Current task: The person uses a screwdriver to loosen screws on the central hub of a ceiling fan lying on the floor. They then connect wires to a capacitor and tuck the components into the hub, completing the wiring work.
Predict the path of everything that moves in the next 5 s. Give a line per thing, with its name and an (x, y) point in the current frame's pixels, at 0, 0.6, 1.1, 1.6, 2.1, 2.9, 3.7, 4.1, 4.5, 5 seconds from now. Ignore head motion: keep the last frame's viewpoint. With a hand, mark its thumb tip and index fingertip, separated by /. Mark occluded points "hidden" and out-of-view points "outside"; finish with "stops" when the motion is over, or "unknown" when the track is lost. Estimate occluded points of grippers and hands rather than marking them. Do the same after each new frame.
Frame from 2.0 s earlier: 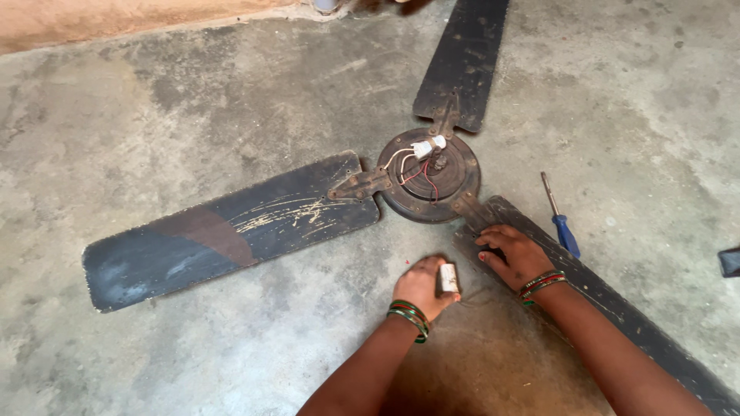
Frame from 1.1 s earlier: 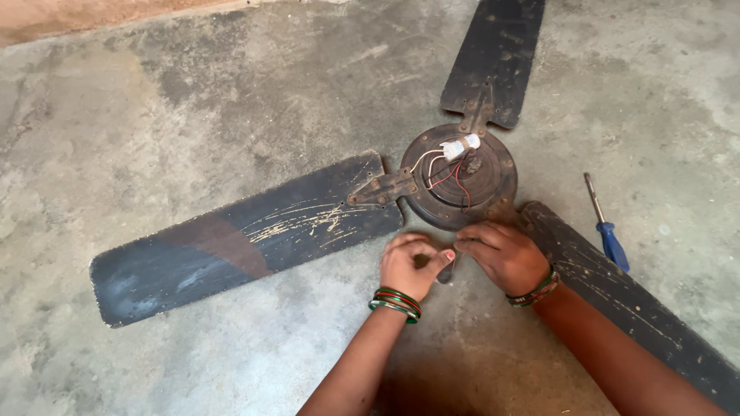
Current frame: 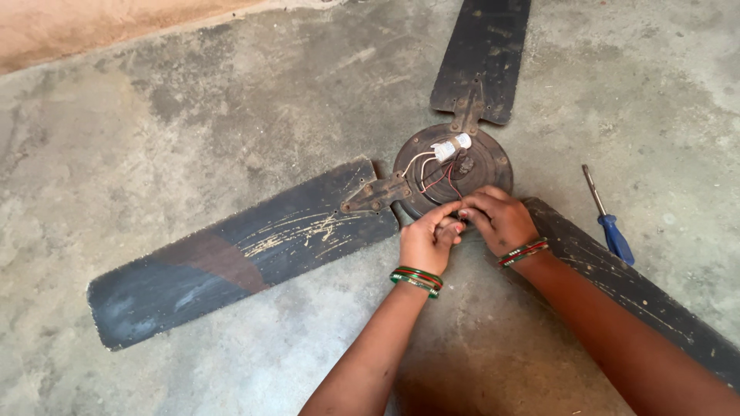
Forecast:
left hand: (455, 227)/(457, 206) (415, 203)/(420, 200) (427, 199)/(425, 195) (434, 200)/(435, 195) (432, 200)/(433, 194) (447, 202)/(449, 206) (447, 207)/(454, 191) (449, 189)/(451, 184) (452, 196)/(450, 188) (438, 192)/(443, 182)
right hand: (467, 212)/(465, 204) (489, 202)/(488, 193) (449, 203)/(452, 192) (446, 204)/(446, 199) (443, 209)/(445, 200) (462, 208)/(456, 197) (467, 203)/(466, 211) (472, 198)/(471, 182) (469, 191)/(468, 185) (457, 189)/(445, 196)

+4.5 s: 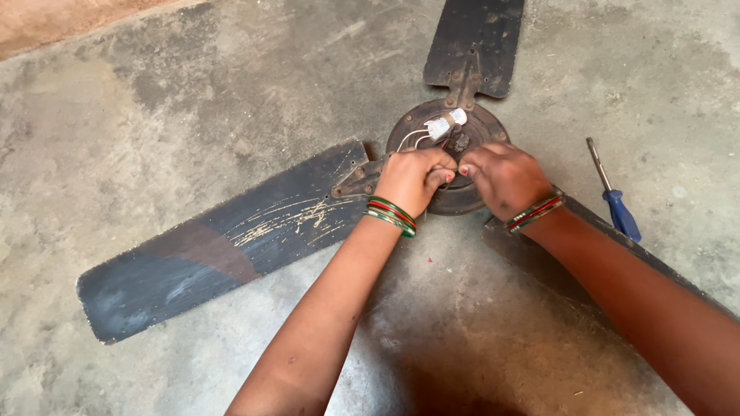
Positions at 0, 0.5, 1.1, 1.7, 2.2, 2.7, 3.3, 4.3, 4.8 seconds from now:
left hand: (451, 175)/(449, 167) (436, 172)/(441, 161) (450, 176)/(458, 172) (441, 180)/(443, 173) (450, 182)/(444, 180) (450, 181)/(443, 157) (435, 173)/(438, 160) (446, 172)/(443, 152) (412, 200)/(380, 180)
right hand: (469, 169)/(468, 163) (456, 169)/(444, 176) (468, 170)/(459, 162) (454, 181)/(452, 187) (471, 180)/(454, 163) (470, 172)/(470, 170) (454, 172)/(446, 181) (460, 164)/(457, 169) (449, 181)/(444, 183)

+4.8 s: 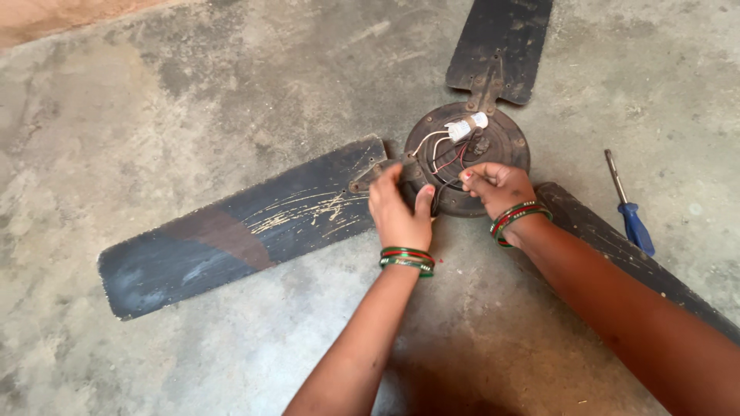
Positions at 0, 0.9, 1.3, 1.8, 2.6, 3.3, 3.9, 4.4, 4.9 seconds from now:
left hand: (428, 192)/(398, 171) (439, 172)/(440, 164) (485, 155)/(489, 146) (485, 153)/(484, 146) (481, 158)/(487, 153) (474, 161)/(482, 161) (481, 161)/(483, 164) stops
right hand: (465, 176)/(461, 179) (487, 178)/(486, 162) (504, 155)/(501, 149) (495, 160)/(496, 148) (490, 163)/(494, 153) (488, 164)/(490, 151) (501, 158)/(500, 154) stops

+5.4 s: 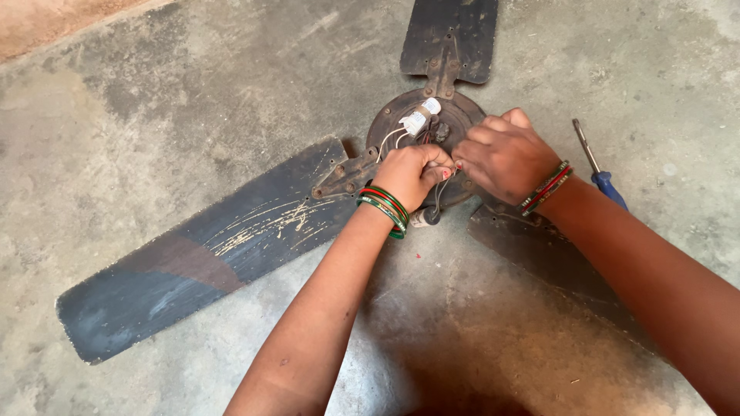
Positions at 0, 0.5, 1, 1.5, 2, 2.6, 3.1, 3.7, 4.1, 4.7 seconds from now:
white cylindrical capacitor with wire leads: (425, 217) (426, 215) (429, 221) (429, 222) (420, 218) (430, 216) (438, 214) hidden hidden (443, 226)
left hand: (446, 172)/(448, 165) (443, 164)/(445, 159) (441, 166)/(447, 156) (444, 162)/(447, 159) (445, 164)/(451, 167) (449, 158)/(453, 154) (451, 161)/(458, 160) (456, 161)/(455, 158) (465, 158)/(456, 159) (479, 176)/(481, 173)
right hand: (463, 168)/(460, 154) (461, 162)/(457, 151) (465, 159)/(457, 168) (451, 178)/(456, 170) (472, 170)/(453, 155) (468, 158)/(461, 169) (473, 157)/(471, 145) (471, 154)/(474, 152) (481, 147)/(479, 162) (492, 182)/(474, 167)

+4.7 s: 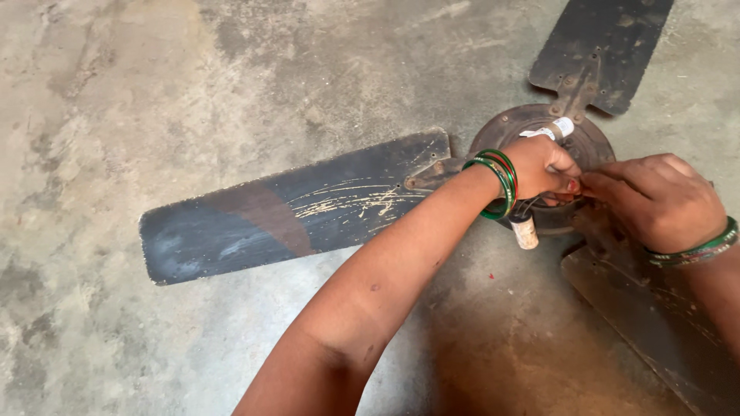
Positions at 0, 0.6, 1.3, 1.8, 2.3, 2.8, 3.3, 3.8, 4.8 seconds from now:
white cylindrical capacitor with wire leads: (524, 230) hidden hidden hidden hidden (521, 190) (615, 177) (600, 125) (575, 126)
left hand: (578, 188)/(580, 186) (580, 179)/(570, 184) (579, 187)/(578, 180) (563, 175)/(563, 175) (546, 194)/(547, 157) (515, 192)/(508, 174) (543, 204)/(525, 181) (560, 159)/(531, 122) (543, 159)/(537, 112)
right hand: (603, 197)/(590, 176) (601, 185)/(596, 192) (601, 197)/(598, 178) (584, 181)/(580, 182) (583, 171)/(560, 182) (568, 201)/(558, 204) (619, 173)/(619, 158) (594, 139)/(616, 114) (587, 137)/(588, 124)

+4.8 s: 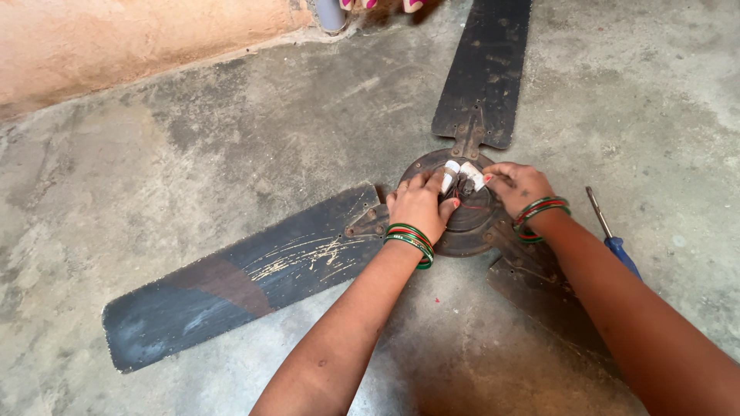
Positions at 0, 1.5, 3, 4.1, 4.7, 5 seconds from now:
left hand: (454, 205)/(441, 169) (479, 210)/(504, 173) (456, 187)/(469, 156) (446, 192)/(453, 165) (454, 192)/(467, 171) (456, 203)/(464, 177)
right hand: (486, 181)/(486, 171) (521, 206)/(525, 180) (535, 183)/(551, 180) (466, 179)/(489, 185) (464, 186)/(489, 191) (466, 183)/(488, 191)

